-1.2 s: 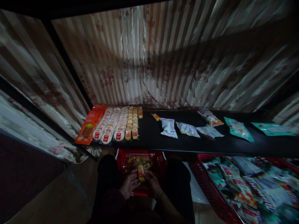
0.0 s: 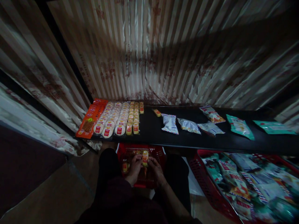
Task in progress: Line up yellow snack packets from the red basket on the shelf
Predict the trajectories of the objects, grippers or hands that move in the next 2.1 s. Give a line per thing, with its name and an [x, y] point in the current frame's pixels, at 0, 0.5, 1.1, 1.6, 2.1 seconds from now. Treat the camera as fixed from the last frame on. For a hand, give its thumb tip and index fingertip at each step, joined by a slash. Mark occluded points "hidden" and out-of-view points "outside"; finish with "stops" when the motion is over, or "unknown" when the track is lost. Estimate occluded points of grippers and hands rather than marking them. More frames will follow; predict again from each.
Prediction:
yellow snack packet with red label: [145, 158] [146, 156] [149, 148] [149, 139] [149, 129]
left hand: [143, 160]/[143, 157] [144, 157]/[144, 156] [147, 151]/[146, 148] [148, 140]/[147, 139] [150, 132]/[149, 129]
right hand: [148, 161]/[148, 159] [150, 159]/[150, 157] [151, 153]/[152, 150] [151, 142]/[152, 141] [150, 132]/[152, 130]

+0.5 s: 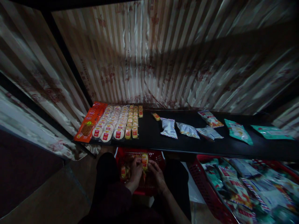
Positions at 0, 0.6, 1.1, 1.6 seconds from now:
yellow snack packet with red label: [145, 162] [147, 153] [147, 143] [148, 133]
left hand: [143, 163]/[143, 161] [145, 156]/[145, 153] [146, 145]/[146, 144] [148, 136]/[148, 133]
right hand: [149, 164]/[149, 163] [150, 158]/[150, 155] [149, 147]/[150, 146] [148, 136]/[151, 134]

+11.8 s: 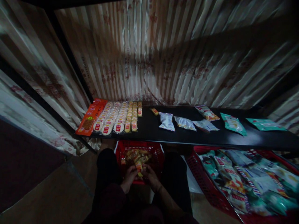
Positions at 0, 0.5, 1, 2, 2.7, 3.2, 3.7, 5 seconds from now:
yellow snack packet with red label: [139, 169] [136, 166] [136, 167] [137, 161] [140, 155] [143, 149] [144, 140] [144, 123]

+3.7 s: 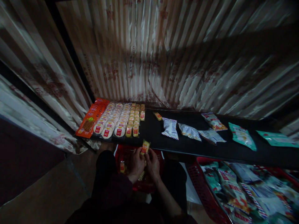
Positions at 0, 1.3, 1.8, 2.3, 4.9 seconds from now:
yellow snack packet with red label: [145, 147] [146, 129] [146, 124] [144, 122] [143, 120]
left hand: [141, 155]/[143, 148] [146, 137]/[146, 131] [147, 130]/[146, 127] [154, 126]/[152, 120] [152, 122]/[151, 115]
right hand: [147, 153]/[147, 148] [148, 134]/[149, 130] [147, 129]/[148, 126] [146, 126]/[146, 123] [146, 124]/[147, 119]

